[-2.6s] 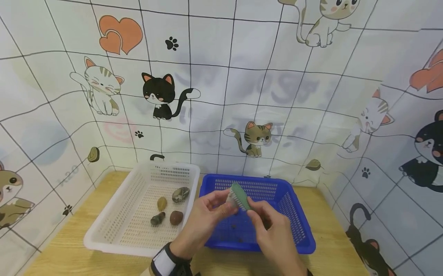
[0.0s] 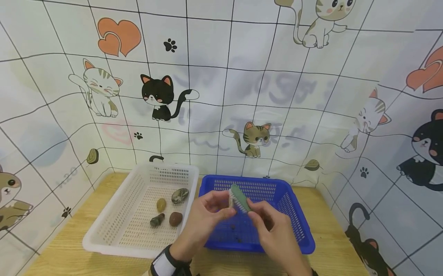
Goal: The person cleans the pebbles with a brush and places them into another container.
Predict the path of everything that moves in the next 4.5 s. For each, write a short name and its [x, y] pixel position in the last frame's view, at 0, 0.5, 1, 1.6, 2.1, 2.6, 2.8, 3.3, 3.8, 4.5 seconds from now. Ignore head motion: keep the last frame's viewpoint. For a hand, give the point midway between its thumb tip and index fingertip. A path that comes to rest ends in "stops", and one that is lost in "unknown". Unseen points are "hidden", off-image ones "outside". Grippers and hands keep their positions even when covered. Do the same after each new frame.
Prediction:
green scrub brush with white bristles: [239, 199] [237, 200] [239, 198] [236, 199] [235, 206] [232, 198] [235, 199] [228, 199] [246, 199] [251, 208]
flat pale gray pebble: [230, 199] [226, 195] [229, 199] [227, 198] [224, 193] [224, 197] [224, 195] [225, 196] [225, 196] [195, 192]
left hand: [237, 202] [231, 196] [237, 199] [234, 196] [229, 192] [232, 195] [230, 193] [231, 197] [229, 196] [200, 193]
right hand: [249, 210] [248, 212] [249, 210] [245, 213] [245, 218] [243, 210] [245, 212] [240, 211] [256, 208] [261, 216]

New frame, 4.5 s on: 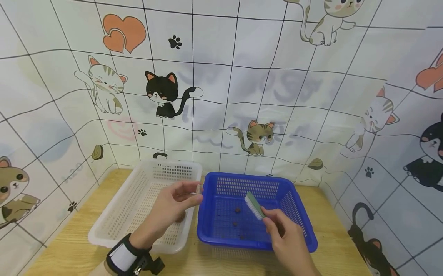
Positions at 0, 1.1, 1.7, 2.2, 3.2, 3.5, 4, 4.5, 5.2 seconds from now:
green scrub brush with white bristles: [254, 206] [260, 209] [259, 210] [260, 210] [264, 209] [265, 207] [269, 205] [269, 202] [264, 205]
flat pale gray pebble: [199, 189] [165, 182] [160, 193] hidden hidden hidden hidden hidden hidden
left hand: [203, 191] [171, 185] [163, 195] [158, 205] [163, 198] [165, 196] [173, 199] [180, 201] [184, 205]
right hand: [264, 215] [270, 218] [269, 218] [269, 219] [273, 218] [275, 215] [279, 210] [276, 203] [270, 208]

